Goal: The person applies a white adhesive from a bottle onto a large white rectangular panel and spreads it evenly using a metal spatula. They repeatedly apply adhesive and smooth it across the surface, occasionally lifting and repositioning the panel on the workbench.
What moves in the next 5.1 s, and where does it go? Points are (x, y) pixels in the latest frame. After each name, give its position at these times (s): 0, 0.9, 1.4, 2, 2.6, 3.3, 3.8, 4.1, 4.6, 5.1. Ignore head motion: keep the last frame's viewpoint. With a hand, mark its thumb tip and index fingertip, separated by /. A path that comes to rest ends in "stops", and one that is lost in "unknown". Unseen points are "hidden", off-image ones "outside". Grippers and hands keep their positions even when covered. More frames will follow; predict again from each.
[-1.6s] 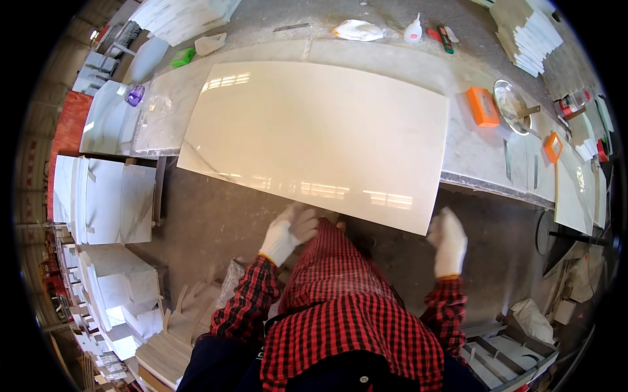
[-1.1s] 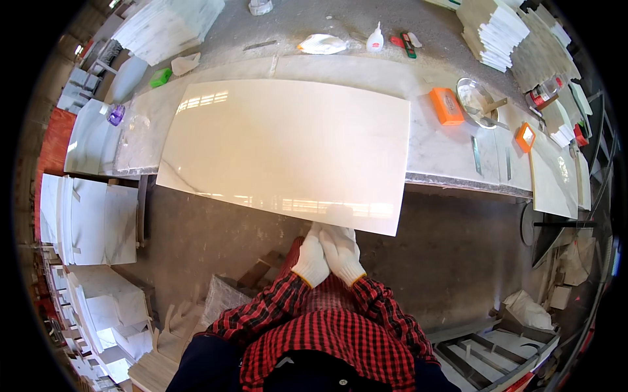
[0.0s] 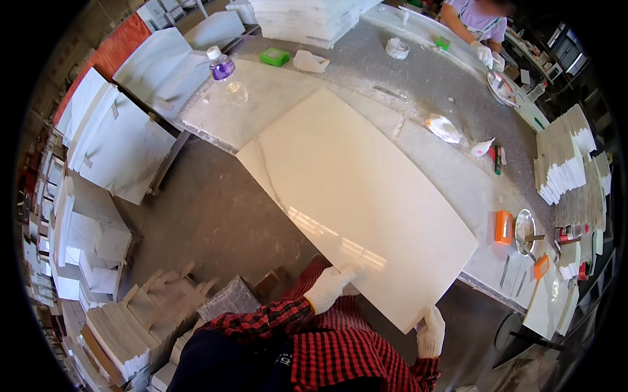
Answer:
large white rectangular panel: (355, 204) (353, 185) (344, 180) (376, 165) (458, 199) (433, 208) (386, 205) (386, 204) (386, 215) (378, 209)
left hand: (359, 266)/(366, 269) (357, 262)/(361, 258) (358, 264)/(363, 261) (344, 262)/(346, 259) (375, 192)/(375, 176) (398, 167)/(397, 154) (371, 158)/(363, 145) (370, 152)/(363, 142) (370, 157)/(368, 149) (373, 162)/(370, 148)
right hand: (431, 305)/(422, 300) (461, 284)/(463, 281) (388, 141)/(397, 138) (451, 180)/(450, 189) (465, 293)/(470, 284) (414, 285)/(420, 275) (366, 255)/(372, 252) (364, 248)/(365, 247) (358, 261)/(362, 268) (435, 242)/(436, 239)

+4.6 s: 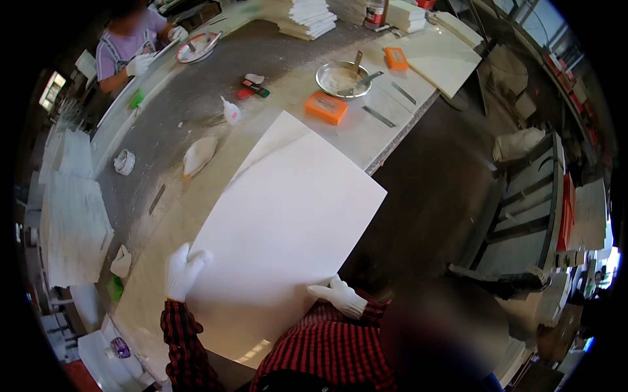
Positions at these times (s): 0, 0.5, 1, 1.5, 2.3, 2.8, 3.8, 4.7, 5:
large white rectangular panel: (275, 235) (260, 244) (256, 249) (279, 234) (277, 239) (266, 236) (262, 242) (264, 239) (271, 237)
white wiping cloth: (199, 155) (199, 155) (200, 166) (261, 276) (317, 235) (311, 257) (307, 229) (288, 158) (199, 253)
left hand: (206, 255)/(200, 249) (213, 248)/(201, 244) (216, 243)/(205, 250) (205, 243)/(198, 241) (200, 240)/(194, 242) (196, 242)/(190, 244) (202, 241)/(193, 241) (199, 247)/(192, 243) (187, 265)/(177, 254)
right hand: (307, 288)/(321, 274) (300, 228)/(302, 214) (190, 165)/(193, 154) (294, 304)/(287, 299) (338, 260)/(331, 260) (337, 273)/(326, 272) (328, 245)/(317, 239) (280, 166)/(265, 152) (216, 271)/(202, 262)

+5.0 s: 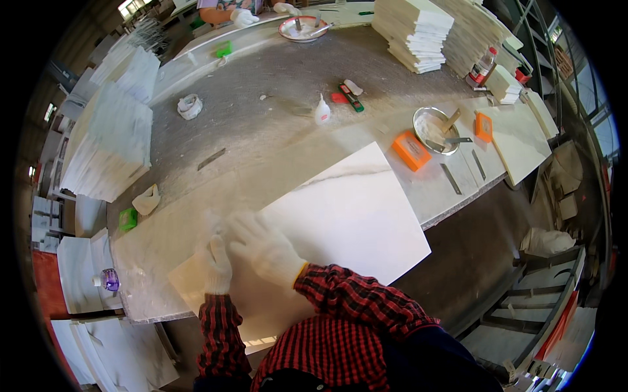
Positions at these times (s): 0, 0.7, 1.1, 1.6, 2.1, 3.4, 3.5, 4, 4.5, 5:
large white rectangular panel: (309, 245) (295, 264) (284, 259) (292, 262) (302, 251) (304, 253) (305, 253) (302, 249) (293, 250) (300, 248)
white wiping cloth: (235, 233) (338, 182) (203, 288) (213, 198) (238, 169) stops
left hand: (217, 237)/(210, 222) (211, 324)/(206, 319) (212, 323)/(212, 316) (211, 320)/(216, 314) (209, 324)/(214, 318) (204, 322)/(207, 312) (204, 322)/(207, 312) (207, 321)/(210, 311) (210, 320)/(215, 311) (208, 322)/(215, 314)
right hand: (246, 258)/(236, 244) (311, 190)/(299, 172) (200, 307)/(190, 302) (199, 219)/(188, 206) (283, 253)/(274, 221) (333, 315)/(329, 293) (345, 306)/(343, 283) (400, 296)/(404, 288) (429, 261)/(418, 259) (437, 234)/(421, 229)

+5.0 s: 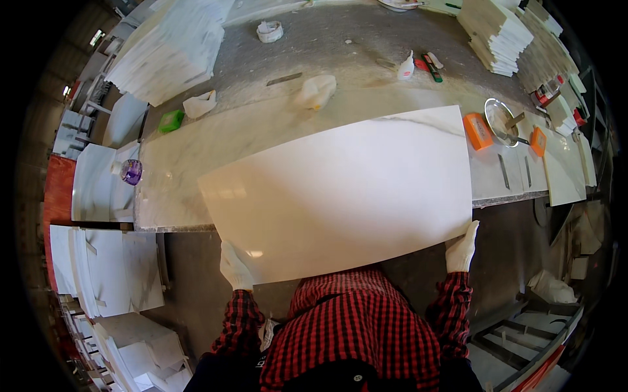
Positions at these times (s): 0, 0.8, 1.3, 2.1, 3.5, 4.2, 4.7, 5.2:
large white rectangular panel: (343, 194) (342, 202) (346, 203) (346, 202) (333, 205) stops
metal spatula: (519, 140) (519, 140) (512, 137) (501, 123) (348, 177) (327, 186) (336, 188) (345, 182)
left hand: (223, 244)/(233, 238) (217, 246)/(226, 247) (215, 248)/(211, 244) (208, 236)/(199, 235) (216, 207)/(194, 202) unknown
right hand: (478, 221)/(462, 213) (521, 164)/(526, 156) (508, 147)/(513, 138) (511, 130)/(506, 128) (371, 176)/(366, 176) (351, 184)/(347, 183) (361, 187)/(356, 186) (374, 191)/(372, 181)

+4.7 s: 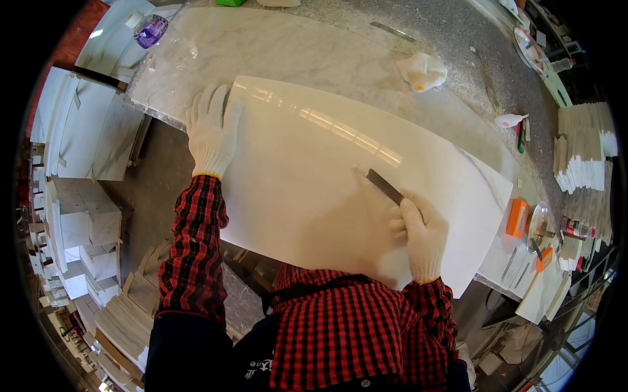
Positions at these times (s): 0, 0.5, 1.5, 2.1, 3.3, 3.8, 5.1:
metal spatula: (386, 187) (399, 187) (412, 201) (371, 176) (444, 193) (468, 193) (469, 192)
small white adhesive bottle: (509, 121) (509, 121) (509, 121) (509, 121) (509, 121) (509, 121) (481, 93)
left hand: (236, 105)/(222, 88) (235, 104)/(221, 86) (244, 87)/(230, 68) (253, 77)/(243, 59) (251, 77)/(242, 61) (261, 69)/(250, 48) (471, 104)/(466, 92)
right hand: (408, 202)/(400, 193) (416, 213)/(419, 202) (422, 221)/(420, 199) (387, 201)/(384, 178) (445, 215)/(446, 193) (462, 212)/(470, 196) (461, 203)/(471, 192)

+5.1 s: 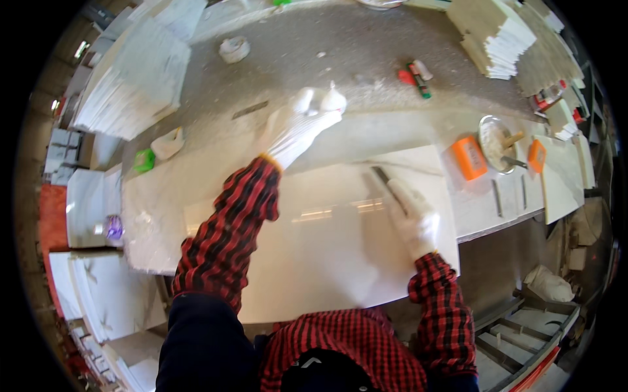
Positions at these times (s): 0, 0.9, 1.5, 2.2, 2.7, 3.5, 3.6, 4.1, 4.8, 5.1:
small white adhesive bottle: (333, 101) (270, 264) (272, 262) (272, 260) (271, 259) (267, 257) (267, 257) (257, 263) (254, 85) (272, 92)
left hand: (334, 116)/(326, 108) (273, 272)/(274, 268) (273, 269)/(273, 278) (274, 268)/(275, 274) (272, 267)/(274, 273) (268, 263)/(269, 274) (267, 263)/(269, 275) (259, 264)/(263, 263) (258, 93)/(251, 91) (276, 103)/(267, 96)

